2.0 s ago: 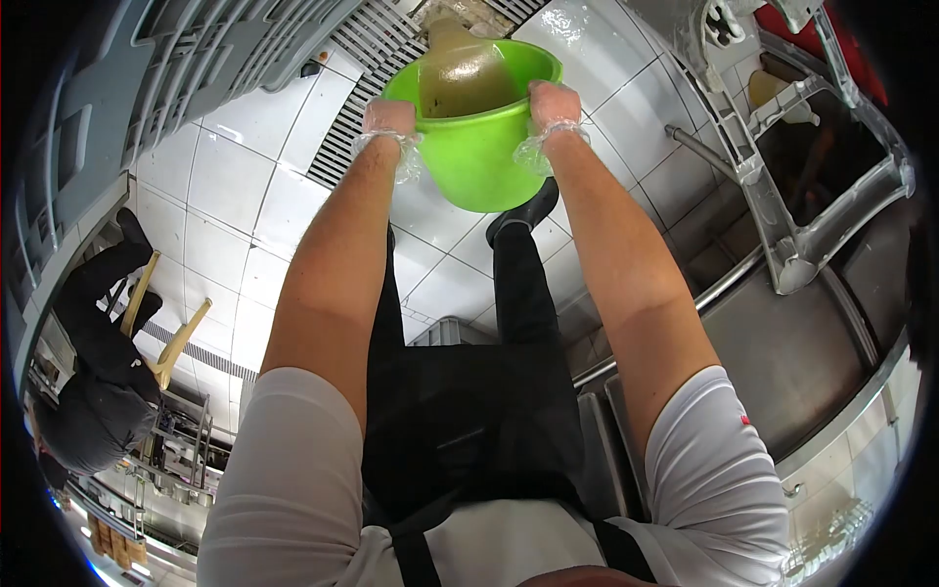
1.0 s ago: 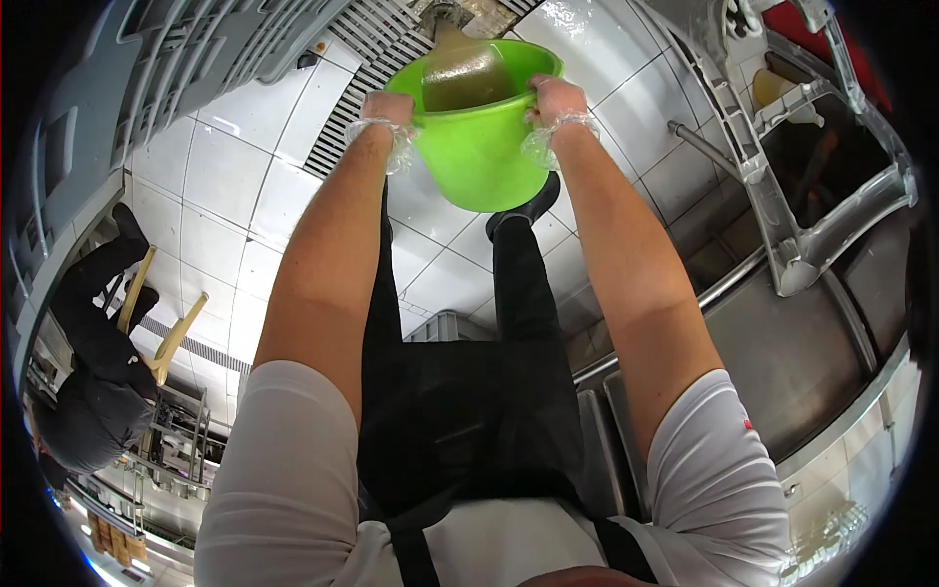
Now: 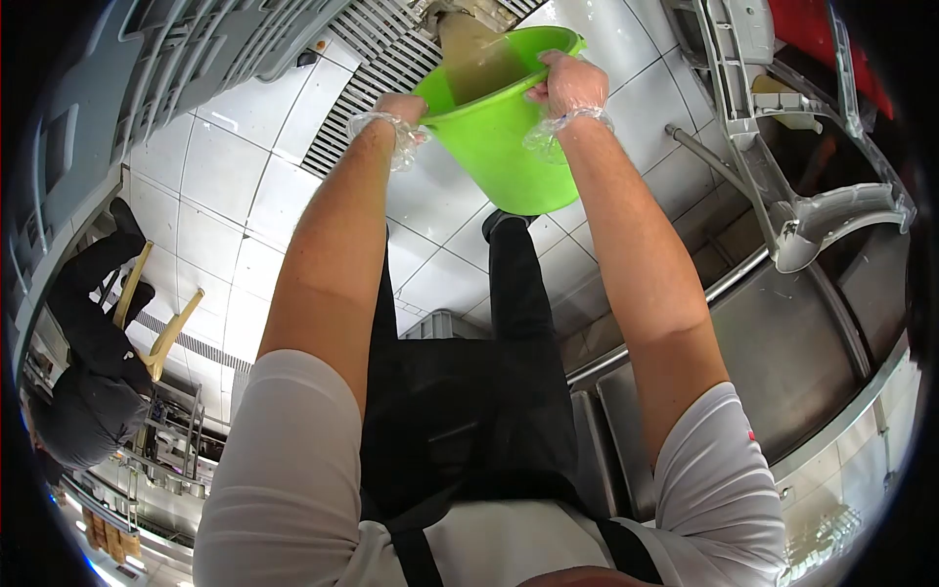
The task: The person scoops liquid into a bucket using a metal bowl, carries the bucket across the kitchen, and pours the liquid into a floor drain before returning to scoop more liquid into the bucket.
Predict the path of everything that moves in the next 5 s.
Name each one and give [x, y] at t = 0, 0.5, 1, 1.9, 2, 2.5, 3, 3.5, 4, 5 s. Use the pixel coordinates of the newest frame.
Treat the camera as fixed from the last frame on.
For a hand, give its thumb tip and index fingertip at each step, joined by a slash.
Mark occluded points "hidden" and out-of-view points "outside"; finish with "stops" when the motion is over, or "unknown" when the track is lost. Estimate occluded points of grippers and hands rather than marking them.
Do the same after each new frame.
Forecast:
green plastic bucket: [502, 120] [518, 116] [553, 142] [533, 104] [525, 104] [563, 208] [330, 331] [180, 467] [195, 506] [194, 496]
left hand: [424, 115]/[419, 122] [436, 124]/[431, 131] [453, 133]/[446, 144] [444, 130]/[439, 135] [442, 134]/[442, 129] [235, 303]/[230, 269] [261, 481]/[264, 475] [319, 493]/[323, 487] [273, 491]/[274, 483] [262, 477]/[265, 473]
right hand: [543, 57]/[542, 69] [547, 47]/[554, 61] [554, 61]/[563, 73] [534, 52]/[544, 64] [558, 79]/[562, 93] [664, 327]/[672, 295] [475, 419]/[491, 400] [178, 478]/[174, 467] [180, 508]/[177, 501] [180, 495]/[180, 491]

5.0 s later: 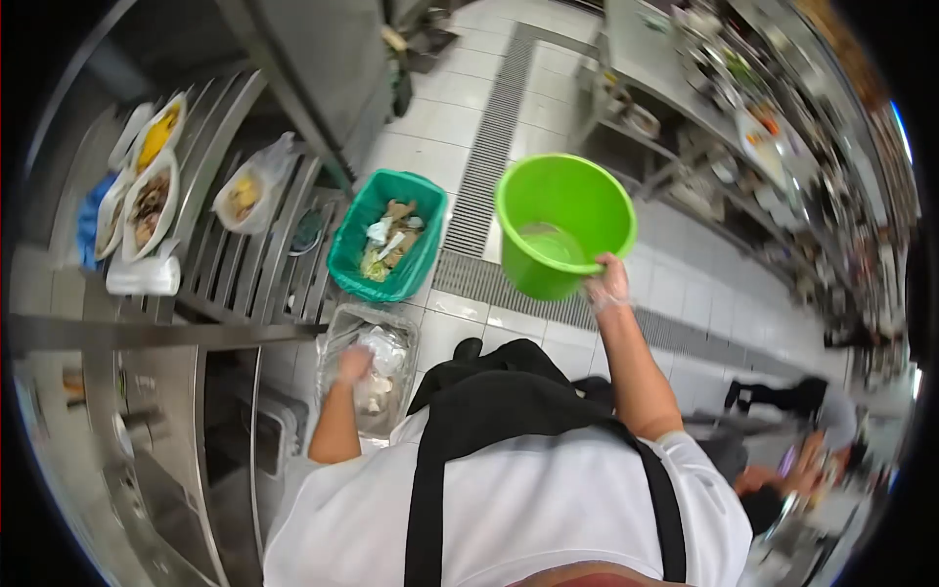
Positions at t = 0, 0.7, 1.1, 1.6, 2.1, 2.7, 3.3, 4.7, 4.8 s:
green plastic bucket: [563, 225] [508, 192] [490, 196] [470, 216] [445, 280] [416, 361] [406, 376] [652, 287] [659, 264]
small metal pot of suds with sponge: [141, 431] [141, 431] [141, 431] [141, 431] [141, 431] [129, 432] [149, 440] [414, 210] [427, 177]
left hand: [371, 354]/[368, 357] [423, 475]/[415, 470] [354, 506]/[356, 508] [250, 518]/[254, 511] [182, 487]/[184, 485] [134, 441]/[139, 442] [161, 472]/[162, 473] [373, 240]/[373, 228] [389, 202]/[386, 192]
right hand: [597, 256]/[596, 247] [545, 183]/[541, 183] [524, 183]/[520, 187] [518, 198]/[518, 207] [489, 285]/[489, 283] [468, 396]/[470, 394] [461, 417]/[463, 418] [673, 336]/[673, 332] [681, 313]/[680, 308]

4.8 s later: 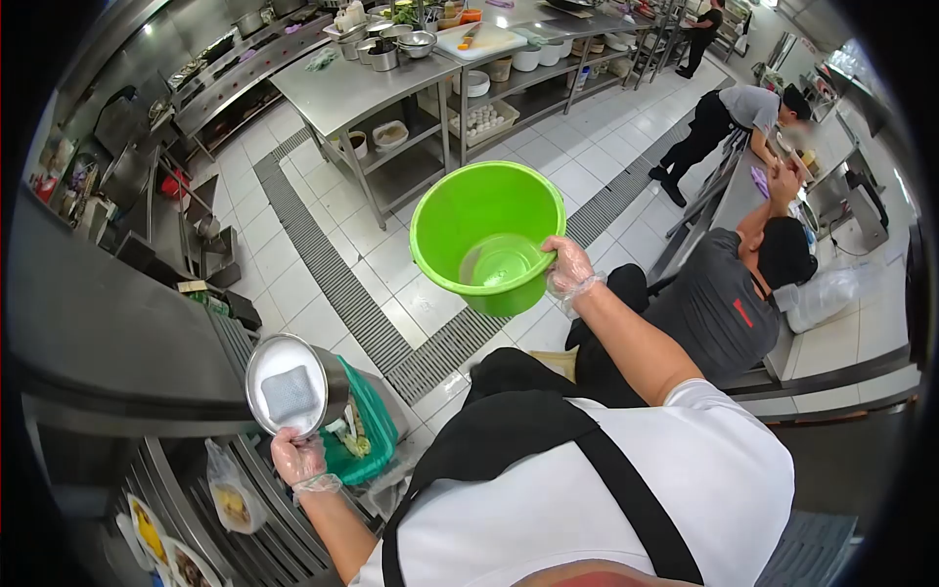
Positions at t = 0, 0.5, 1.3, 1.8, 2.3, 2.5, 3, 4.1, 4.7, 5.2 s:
green plastic bucket: [487, 236] [358, 205] [260, 125] [222, 126] [210, 120] [208, 129] [200, 162] [221, 235] [214, 243] [214, 243]
small metal pot of suds with sponge: [293, 386] [231, 321] [192, 238] [177, 213] [178, 192] [179, 184] [194, 167] [247, 204] [247, 217] [246, 216]
left hand: [293, 430]/[285, 427] [224, 340]/[219, 339] [186, 240]/[182, 243] [173, 208]/[171, 210] [176, 187]/[173, 194] [181, 176]/[178, 181] [202, 156]/[199, 164] [254, 197]/[255, 198] [255, 210]/[256, 211] [255, 205]/[259, 207]
right hand: [543, 242]/[540, 239] [389, 181]/[390, 181] [273, 101]/[273, 103] [231, 105]/[231, 105] [215, 102]/[215, 104] [212, 110]/[211, 112] [193, 139]/[193, 143] [206, 210]/[207, 216] [197, 223]/[199, 223] [205, 216]/[206, 216]

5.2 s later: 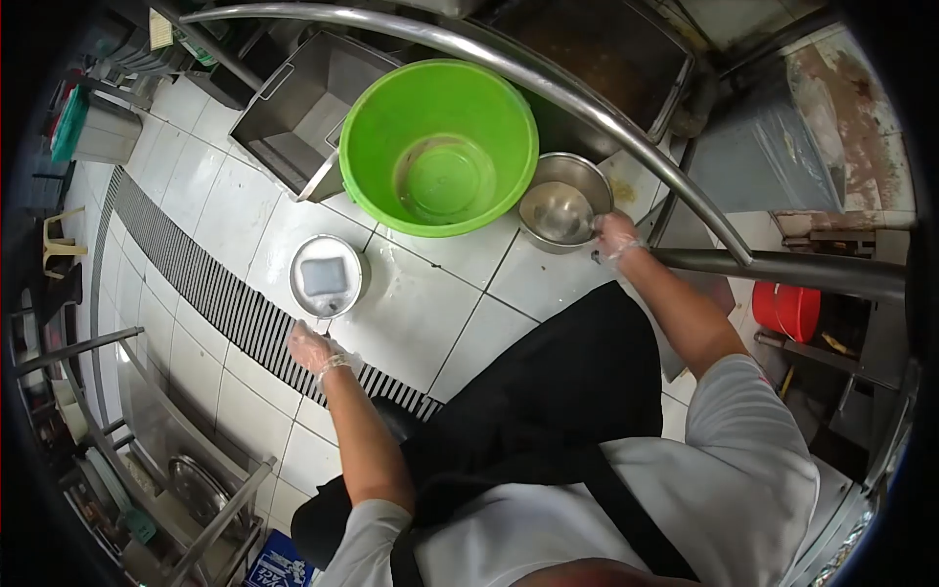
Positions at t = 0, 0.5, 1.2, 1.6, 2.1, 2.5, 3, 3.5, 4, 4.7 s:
green plastic bucket: [439, 148] [460, 135] stops
deep metal bowl: [563, 201] [574, 257] [694, 24] [592, 41] [585, 51] [566, 66] [571, 65] [614, 42] [627, 26] [603, 17]
left hand: [304, 317]/[304, 319] [392, 181]/[391, 182] [223, 174]/[238, 163] [199, 285]/[204, 271] [227, 381]/[224, 364] [226, 484]/[221, 461] [233, 522]/[221, 495] [194, 507]/[185, 472] [191, 502]/[189, 468] [203, 458]/[204, 426]
right hand: [595, 226]/[596, 230] [632, 280]/[640, 276] [739, 79]/[743, 80] [610, 16]/[613, 20] [593, 37]/[594, 39] [582, 73]/[585, 72] [601, 70]/[603, 77] [647, 63]/[648, 69] [674, 41]/[675, 45] [656, 19]/[656, 15]

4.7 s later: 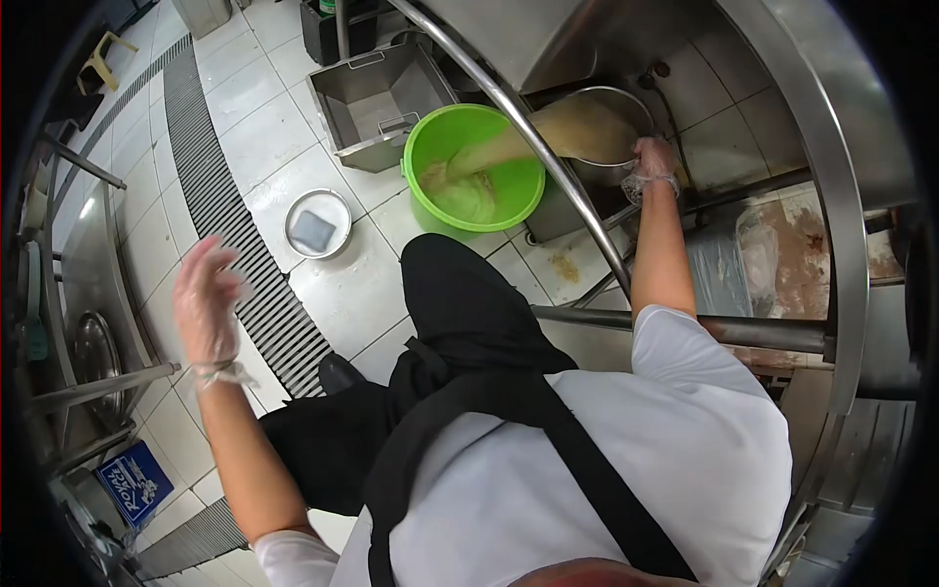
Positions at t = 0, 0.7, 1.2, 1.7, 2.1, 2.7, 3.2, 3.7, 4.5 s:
deep metal bowl: [606, 132] [599, 130] [590, 132] [579, 133] [564, 132] [574, 134] [601, 155] [576, 153] [569, 158]
left hand: [210, 252]/[218, 238] [422, 190]/[407, 173] [379, 205]/[359, 192] [265, 257]/[255, 244] [332, 215]/[323, 195] [421, 169]/[412, 136] stops
right hand: [640, 145]/[642, 143] [638, 144]/[642, 144] [633, 137]/[634, 137] [616, 137]/[618, 131] [600, 138]/[602, 134] [618, 143]/[619, 139] [620, 144]/[623, 146] [584, 139]/[587, 142] [587, 171]/[585, 176]

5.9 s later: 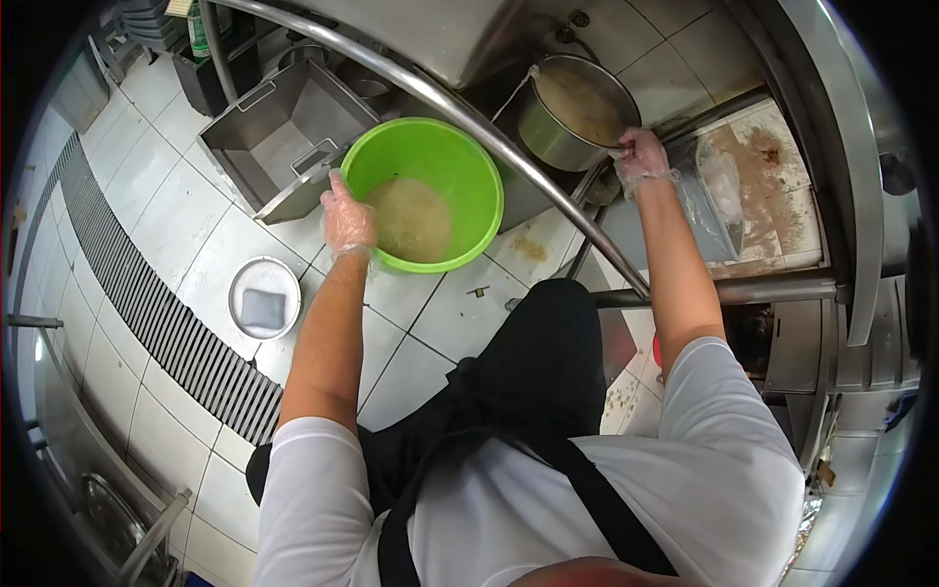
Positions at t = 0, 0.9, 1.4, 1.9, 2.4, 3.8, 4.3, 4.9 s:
deep metal bowl: [578, 113] [560, 125] [561, 123] [540, 117] [522, 123] [517, 131] [504, 136] [508, 128]
right hand: [623, 132]/[630, 134] [607, 134]/[608, 131] [610, 123]/[614, 120] [592, 101]/[593, 96] [569, 115]/[569, 106] [524, 112]/[524, 113] [501, 130]/[502, 130] [532, 139]/[530, 143]

